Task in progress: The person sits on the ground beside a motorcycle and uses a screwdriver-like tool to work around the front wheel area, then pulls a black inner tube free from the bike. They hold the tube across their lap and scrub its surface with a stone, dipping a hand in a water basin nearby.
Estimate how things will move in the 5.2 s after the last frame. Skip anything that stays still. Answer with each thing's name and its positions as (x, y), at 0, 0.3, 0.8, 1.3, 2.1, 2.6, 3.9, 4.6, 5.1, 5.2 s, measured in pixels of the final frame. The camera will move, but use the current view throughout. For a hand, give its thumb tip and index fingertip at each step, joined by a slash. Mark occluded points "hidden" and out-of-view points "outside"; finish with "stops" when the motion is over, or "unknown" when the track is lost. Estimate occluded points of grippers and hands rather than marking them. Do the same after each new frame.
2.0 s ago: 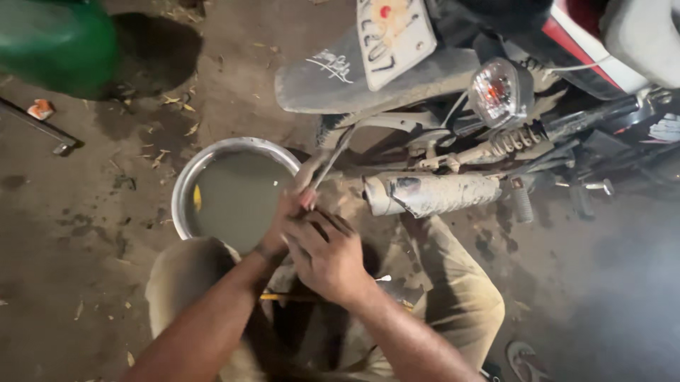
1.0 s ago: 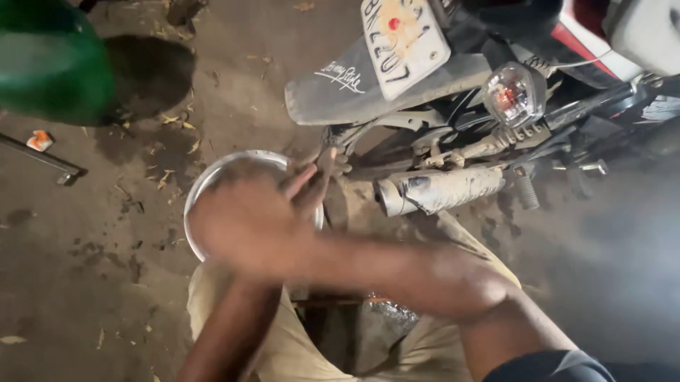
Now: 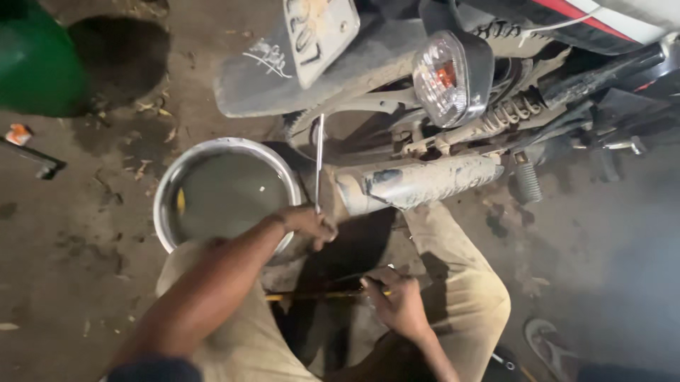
large red-handled screwdriver: (319, 180) (310, 179) (292, 177) (310, 192) hidden hidden (291, 177) (291, 154) (330, 160) (320, 148)
left hand: (336, 235)/(338, 234) (356, 179)/(347, 176) (287, 206)/(272, 208) (314, 221)/(307, 227) (258, 134)/(279, 133) (239, 144)/(255, 152) (283, 199)/(280, 212) (283, 176)/(277, 180) (341, 165)/(336, 160) (333, 153)/(329, 152)
right hand: (365, 280)/(368, 276) (372, 275)/(375, 272) (355, 273)/(359, 255) (295, 282)/(304, 257) (120, 179)/(138, 173) (213, 200)/(202, 182) (360, 280)/(363, 273) (351, 285)/(352, 279) (373, 260)/(377, 254) (368, 252)/(373, 245)

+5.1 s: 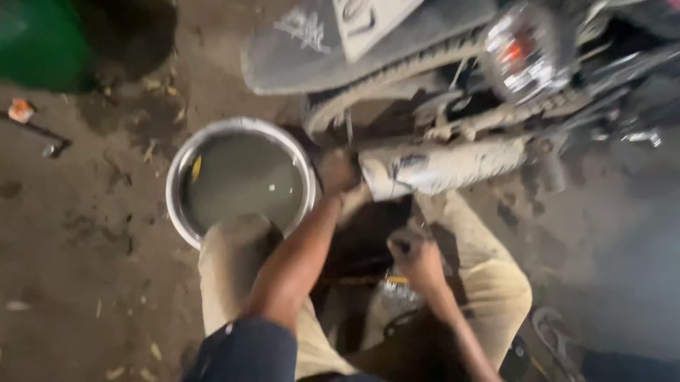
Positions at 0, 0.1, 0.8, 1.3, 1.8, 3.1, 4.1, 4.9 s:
large red-handled screwdriver: (348, 143) (338, 131) hidden hidden (364, 241) stops
dark metal tire lever: hidden hidden hidden (344, 190) (305, 164) (343, 129) (313, 139) (319, 130)
left hand: (358, 149)/(353, 144) (349, 137)/(344, 136) (358, 245)/(355, 233) (328, 198)/(323, 201) (306, 172)/(300, 174) (365, 134)/(369, 127) (314, 144)/(307, 143) (319, 138)/(307, 151)
right hand: (391, 245)/(394, 239) (386, 237)/(391, 230) (338, 211)/(354, 194) (325, 217)/(335, 209) (336, 265)/(340, 254) (350, 275)/(356, 271) (345, 275)/(348, 265) (340, 276)/(342, 263)

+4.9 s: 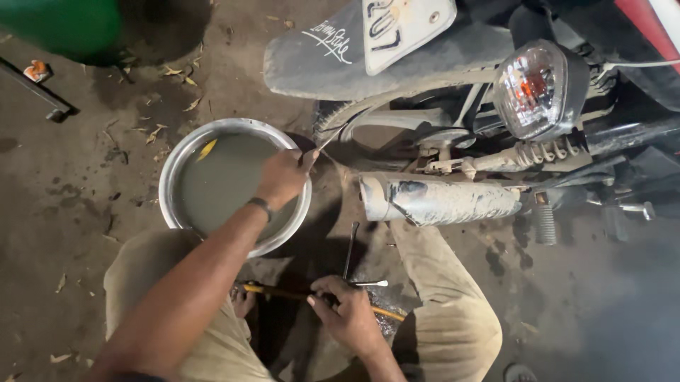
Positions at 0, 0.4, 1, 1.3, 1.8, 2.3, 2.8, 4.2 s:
dark metal tire lever: (319, 149) (321, 153) (326, 146) (334, 134) (360, 131) (369, 134) (346, 130) (360, 125)
left hand: (317, 155)/(303, 166) (320, 158)/(305, 169) (312, 154)/(309, 154) (332, 142)/(322, 142) (366, 137)/(354, 140) (376, 135)/(370, 136) (352, 142)/(345, 141) (367, 135)/(355, 151)
right hand: (312, 300)/(316, 286) (312, 301)/(320, 286) (317, 297)/(323, 282) (308, 303)/(321, 292) (313, 308)/(320, 293) (319, 300)/(327, 292) (318, 318)/(322, 303) (309, 321)/(321, 303)

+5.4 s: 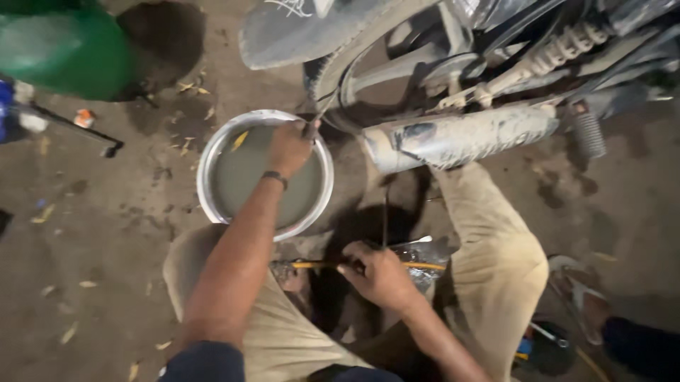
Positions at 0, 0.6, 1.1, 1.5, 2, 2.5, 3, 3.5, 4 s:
dark metal tire lever: (316, 120) (337, 118) (372, 78) (366, 112) hidden hidden hidden hidden hidden
motorcycle wheel with dusty tire: (425, 64) (425, 64) (425, 64) (425, 64) (435, 58) (427, 48) (411, 79) (406, 74) (362, 83)
left hand: (320, 120)/(309, 135) (339, 117)/(331, 130) (386, 73)/(385, 82) (377, 121)/(369, 125) (298, 58)/(298, 45) (307, 94)/(300, 68) (345, 160)/(343, 151) (386, 125)/(387, 120) (398, 127)/(399, 121)
right hand: (340, 269)/(346, 254) (348, 269)/(353, 246) (370, 268)/(361, 252) (356, 262)/(356, 241) (371, 220)/(378, 211) (330, 136)/(343, 123) (369, 129)/(370, 126) (357, 137)/(358, 134) (360, 135)/(360, 133)

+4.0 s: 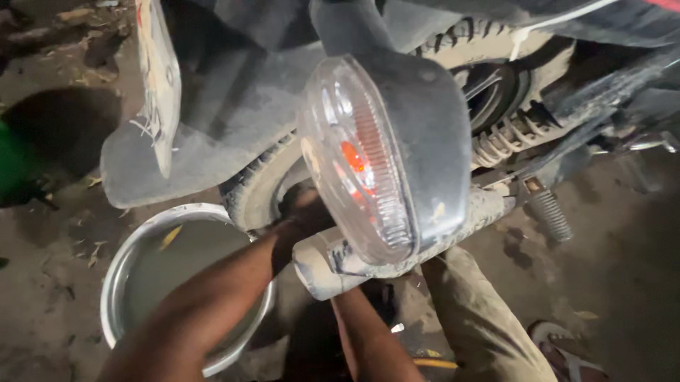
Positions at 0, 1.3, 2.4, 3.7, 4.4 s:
black inner tube: hidden hidden hidden (370, 287) (283, 203)
motorcycle wheel with dusty tire: (297, 170) hidden (370, 137) (363, 137) (352, 128)
left hand: (346, 207)/(347, 199) (306, 227)/(311, 217) (240, 248)/(247, 237) (273, 171)/(242, 162) (281, 158)/(254, 130)
right hand: (303, 225)/(305, 220) (323, 219)/(322, 219) (381, 196)/(380, 203) (403, 254)/(398, 260) (331, 210)/(345, 212)

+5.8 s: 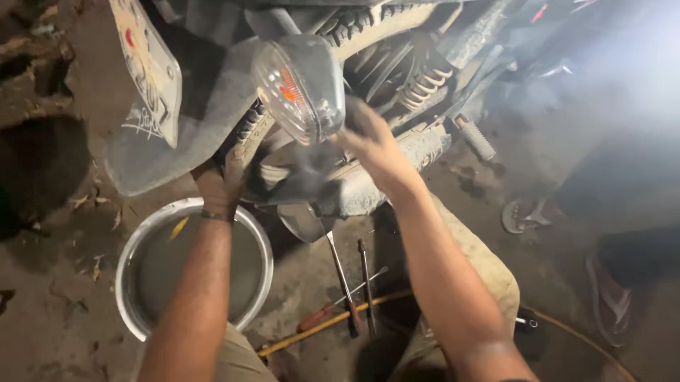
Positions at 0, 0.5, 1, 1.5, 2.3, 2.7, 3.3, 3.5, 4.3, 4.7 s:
black inner tube: (308, 180) (345, 231) (304, 223) (312, 214) (306, 216) (284, 215) (284, 221) (284, 218) (292, 205) (294, 206)
motorcycle wheel with dusty tire: (345, 95) (341, 95) (333, 92) (333, 94) (341, 86) (320, 99) (326, 111) (324, 108) (346, 101) (337, 107)
left hand: (241, 147)/(213, 125) (250, 154)/(226, 141) (242, 166)/(213, 147) (237, 169)/(208, 147) (246, 186)/(201, 154) (238, 156)/(227, 142) (239, 159)/(221, 142) (237, 158)/(220, 140) (254, 156)/(237, 135) (257, 153)/(241, 131)
right hand: (339, 128)/(337, 103) (372, 150)/(367, 151) (276, 147)/(276, 126) (294, 168)/(306, 141) (301, 107)/(290, 97) (271, 110)/(258, 101) (274, 110)/(263, 101) (267, 118)/(261, 113) (287, 110)/(274, 104) (297, 112)/(287, 108)

